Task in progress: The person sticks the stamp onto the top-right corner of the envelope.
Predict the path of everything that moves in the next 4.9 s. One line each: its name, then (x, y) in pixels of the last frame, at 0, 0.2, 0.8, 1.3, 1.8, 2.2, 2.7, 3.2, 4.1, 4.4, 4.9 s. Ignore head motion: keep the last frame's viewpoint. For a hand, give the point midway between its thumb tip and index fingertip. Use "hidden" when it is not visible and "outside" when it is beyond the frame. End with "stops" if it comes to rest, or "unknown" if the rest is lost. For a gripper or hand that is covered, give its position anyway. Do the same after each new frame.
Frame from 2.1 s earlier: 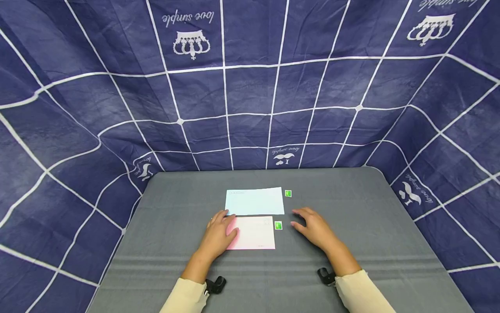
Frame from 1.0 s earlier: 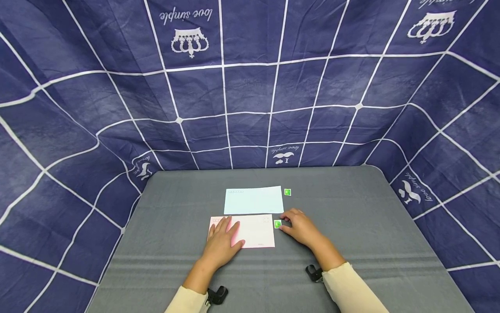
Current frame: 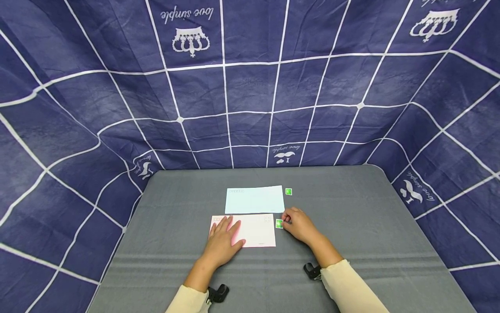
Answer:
green postage stamp: (279, 223) (280, 223) (275, 221) (269, 220) (264, 219) stops
right hand: (282, 226) (283, 225) (277, 221) (270, 220) (266, 219) stops

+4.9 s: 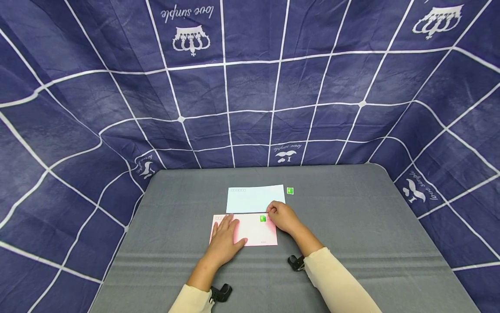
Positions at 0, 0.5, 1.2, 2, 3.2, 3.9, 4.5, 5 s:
left hand: (239, 234) (239, 233) (233, 215) (238, 204) (243, 206) stops
right hand: (267, 215) (268, 214) (275, 210) (288, 200) (294, 192) stops

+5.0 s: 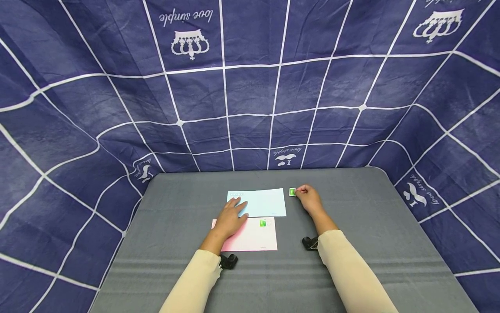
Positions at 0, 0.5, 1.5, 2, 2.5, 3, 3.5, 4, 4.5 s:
green postage stamp: (292, 192) (291, 190) (278, 192) (276, 192) stops
right hand: (295, 193) (293, 192) (280, 193) (277, 193) stops

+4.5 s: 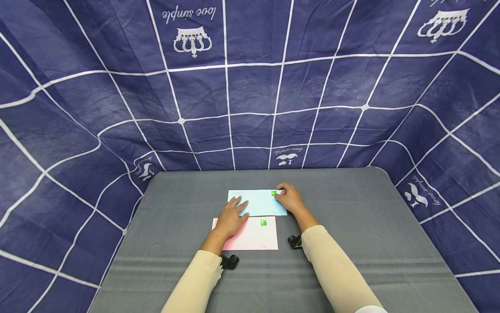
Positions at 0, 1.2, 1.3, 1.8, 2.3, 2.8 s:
left hand: (245, 210) (245, 210) (245, 210) (243, 208) (240, 204) (235, 200)
right hand: (275, 193) (275, 194) (276, 192) (282, 188) (283, 189) (287, 191)

